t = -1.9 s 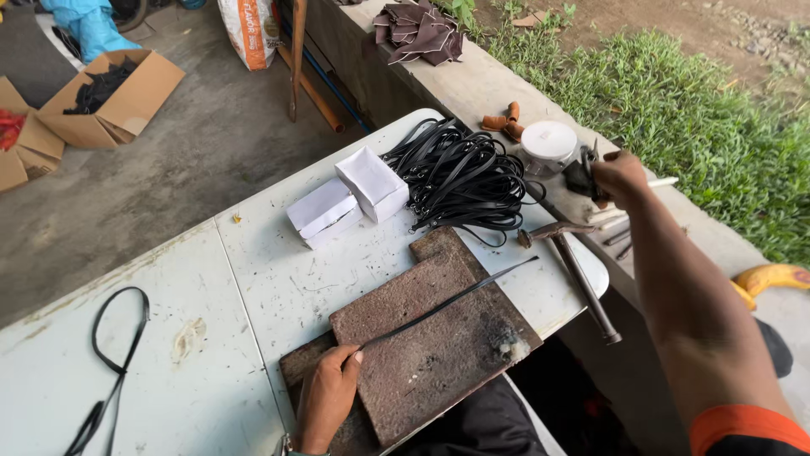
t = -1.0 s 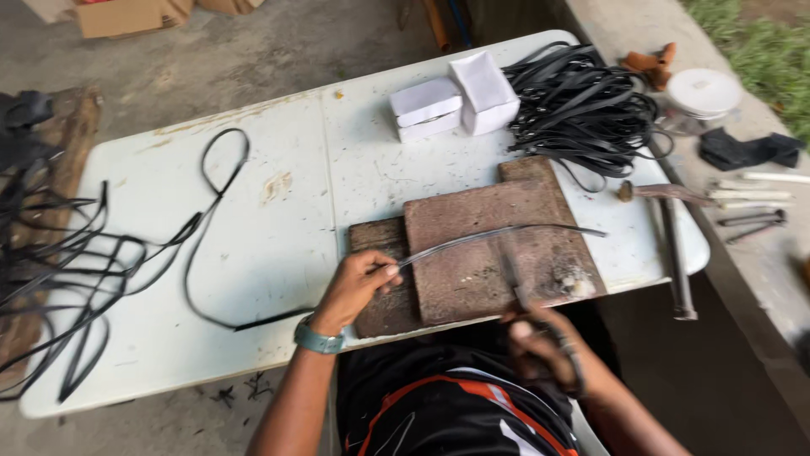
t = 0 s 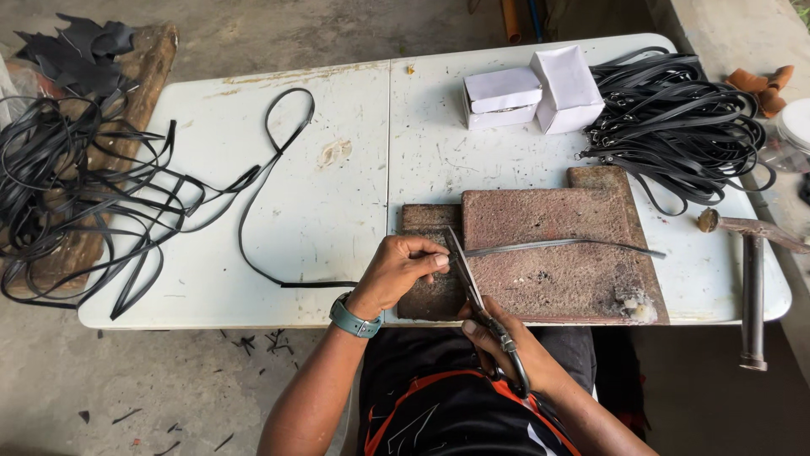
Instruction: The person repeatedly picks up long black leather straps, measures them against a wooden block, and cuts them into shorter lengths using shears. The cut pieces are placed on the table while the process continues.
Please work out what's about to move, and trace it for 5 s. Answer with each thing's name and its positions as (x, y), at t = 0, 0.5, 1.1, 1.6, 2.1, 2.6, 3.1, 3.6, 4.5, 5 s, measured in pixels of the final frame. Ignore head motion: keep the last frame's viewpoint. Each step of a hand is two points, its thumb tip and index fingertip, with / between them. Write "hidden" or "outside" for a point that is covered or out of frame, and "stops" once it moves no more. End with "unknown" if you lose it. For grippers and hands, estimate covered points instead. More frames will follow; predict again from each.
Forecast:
large black-handled metal shears: (487, 317) (484, 316) (562, 269) (571, 191) (654, 171) (574, 179) outside (711, 169) (496, 211) (509, 183)
long black leather strap: (278, 284) (280, 281) (261, 284) (264, 288) (286, 272) (348, 257) (472, 200) (447, 170) (455, 156) (455, 161)
short black leather strap piece: hidden hidden (532, 235) (504, 210) (511, 168) (499, 162) stops
left hand: (444, 260)/(447, 258) (442, 261)/(445, 256) (435, 256)/(430, 239) (447, 242)/(441, 245) (437, 181)/(439, 165) (515, 211)/(515, 199) (452, 209)/(455, 204) (445, 173)/(445, 178) (453, 157)/(457, 159) (458, 164)/(457, 171)
right hand: (464, 326)/(462, 318) (459, 318)/(455, 315) (554, 284)/(559, 264) (582, 205)/(587, 183) (617, 179)/(635, 161) (542, 201)/(554, 177) (759, 144)/(803, 137) (677, 175)/(657, 183) (478, 219)/(479, 219) (480, 197)/(487, 190)

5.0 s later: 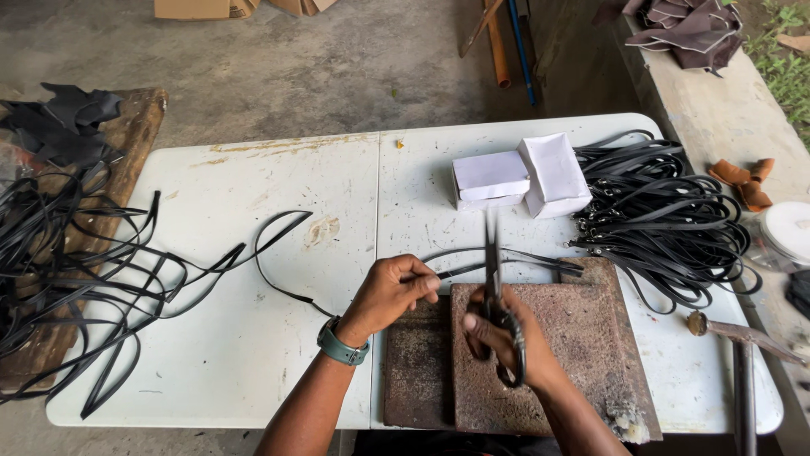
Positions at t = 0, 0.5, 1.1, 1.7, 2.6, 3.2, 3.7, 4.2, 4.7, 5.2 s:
large black-handled metal shears: (495, 304) (668, 234) (724, 225) (475, 351) (466, 325) (576, 222) (728, 182) (709, 212) (470, 342) (465, 316)
long black leather strap: (437, 276) (454, 286) (427, 275) (426, 277) (321, 295) (470, 269) (452, 268) (424, 263) (300, 313) (297, 311)
left hand: (440, 283)/(440, 284) (448, 291)/(447, 292) (421, 281)/(421, 281) (422, 280)/(424, 285) (419, 280)/(419, 278) (455, 280)/(456, 283) (443, 277)/(443, 274) (422, 269)/(423, 265) (418, 269)/(421, 273) (424, 267)/(427, 266)
right hand: (464, 322)/(472, 308) (615, 253)/(636, 233) (678, 234)/(697, 231) (457, 367)/(454, 360) (448, 336)/(454, 328) (573, 227)/(554, 223) (668, 193)/(696, 181) (674, 212)/(697, 207) (456, 355)/(451, 356) (443, 322)/(451, 318)

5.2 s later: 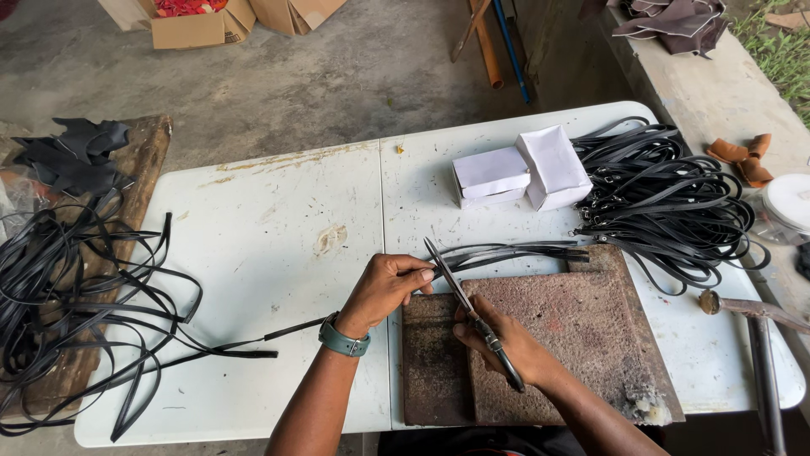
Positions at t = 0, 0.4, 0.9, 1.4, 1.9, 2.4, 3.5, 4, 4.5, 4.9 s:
large black-handled metal shears: (476, 319) (476, 302) (562, 211) (747, 176) (564, 339) (480, 326) (518, 245) (715, 181) (782, 200) (776, 188)
long black leather strap: (310, 324) (311, 322) (441, 267) (437, 266) (315, 315) (311, 318) (306, 329) (423, 284) (435, 286) (432, 279)
left hand: (431, 273)/(435, 273) (430, 276)/(431, 276) (438, 276)/(442, 271) (430, 275)/(433, 265) (417, 264)/(420, 260) (430, 279)/(427, 275) (457, 286)/(457, 276) (421, 294)/(423, 282) (428, 297)/(430, 286) (427, 284)/(430, 279)
right hand: (455, 327)/(462, 322) (457, 314)/(461, 307) (541, 214)/(537, 210) (685, 192)/(715, 173) (560, 331)/(540, 335) (461, 340)/(462, 336) (490, 272)/(493, 246) (664, 194)/(684, 181) (729, 199)/(750, 187) (719, 197)/(750, 187)

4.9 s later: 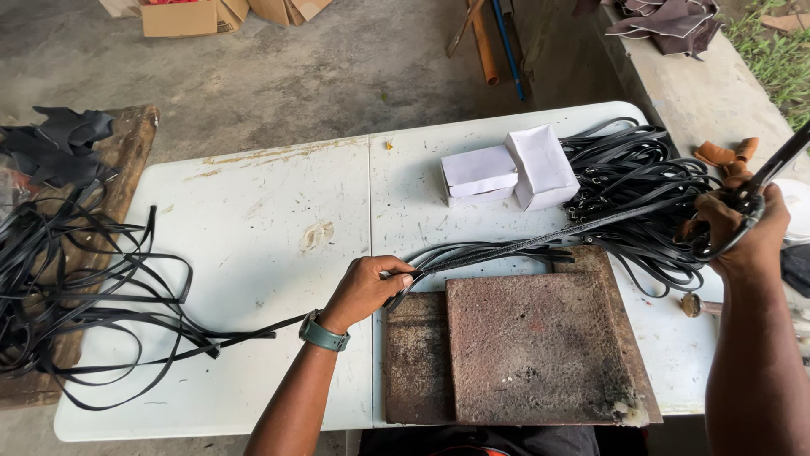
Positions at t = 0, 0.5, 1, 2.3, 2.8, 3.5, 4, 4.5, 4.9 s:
large black-handled metal shears: (756, 190) (505, 377) (456, 383) (544, 323) stops
long black leather strap: (415, 274) (281, 347) (267, 351) (352, 266) (350, 253) (353, 256) (349, 249) (338, 251) (338, 251)
left hand: (410, 279)/(413, 274) (387, 276)/(389, 279) (368, 278)/(370, 283) (355, 272)/(354, 270) (357, 259)/(354, 258) (361, 262)/(361, 260) (356, 254)/(353, 255) (382, 266)/(376, 257) (393, 258)/(397, 251)
right hand: (700, 198)/(730, 188) (505, 369)/(485, 379) (448, 388)/(437, 400) (529, 244)/(523, 230) (511, 262)/(513, 244) (513, 264)/(513, 245) (504, 240)/(509, 239) (479, 246)/(481, 240) (505, 230)/(500, 227)

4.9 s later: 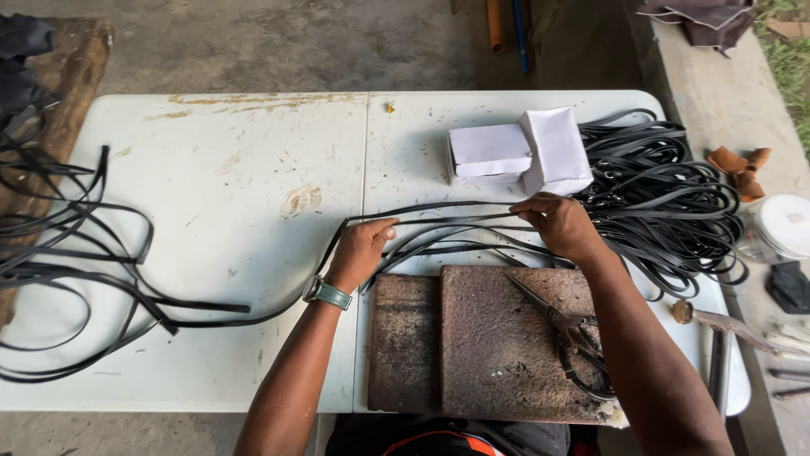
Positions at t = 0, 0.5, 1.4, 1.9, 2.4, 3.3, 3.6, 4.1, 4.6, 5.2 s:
long black leather strap: (346, 223) (346, 223) (346, 223) (346, 223) (354, 210) (357, 237) (363, 232) (358, 234) (361, 235) (371, 241)
left hand: (395, 229)/(399, 222) (402, 244)/(399, 215) (426, 249)/(405, 214) (429, 247)/(408, 211) (353, 208)/(347, 204) (358, 229)/(353, 220) (361, 233)/(358, 230) (345, 232)/(346, 232) (344, 234)/(345, 231) (346, 248)/(348, 240)
right hand: (518, 214)/(512, 210) (464, 244)/(474, 214) (461, 244)/(477, 211) (463, 247)/(479, 213) (466, 247)/(477, 215) (456, 218)/(459, 202) (421, 208)/(419, 189) (530, 218)/(518, 224) (569, 222)/(556, 233) (592, 232)/(596, 222)

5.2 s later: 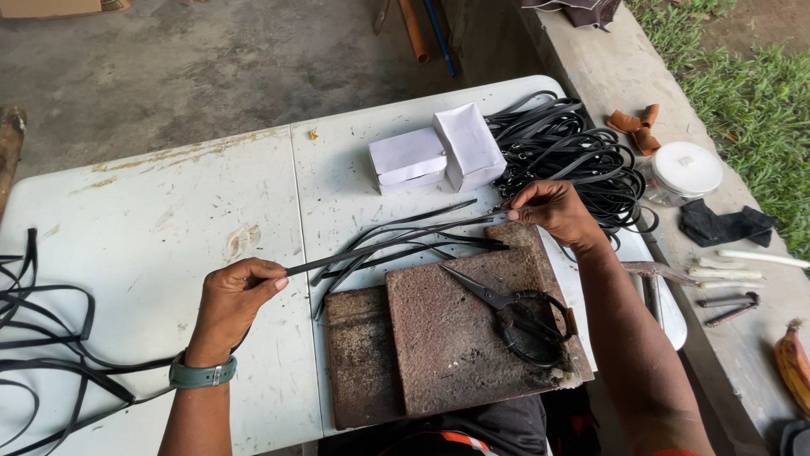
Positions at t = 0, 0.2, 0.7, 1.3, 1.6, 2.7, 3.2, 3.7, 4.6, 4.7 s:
large black-handled metal shears: (509, 308) (509, 308) (509, 308) (502, 306) (525, 321) (366, 336) (366, 324) (452, 335) (474, 323) (474, 323)
long black leather strap: (291, 271) (289, 267) (292, 260) (321, 275) (319, 269) (224, 370) (183, 386) (188, 392) (204, 394) (205, 397)
left hand: (283, 283)/(283, 275) (284, 278)/(283, 271) (288, 270)/(285, 263) (320, 280)/(322, 274) (315, 276)/(317, 267) (309, 282)/(305, 278) (316, 289)/(313, 281) (298, 293)/(292, 282) (288, 299)/(280, 289) (288, 300)/(279, 291)
right hand: (512, 215)/(513, 206) (520, 211)/(513, 204) (526, 207)/(522, 201) (550, 339)/(527, 282) (532, 364)/(515, 300) (351, 346)/(356, 345) (347, 333)/(357, 334) (460, 352)/(443, 314) (440, 229)/(431, 216) (429, 225)/(430, 220)

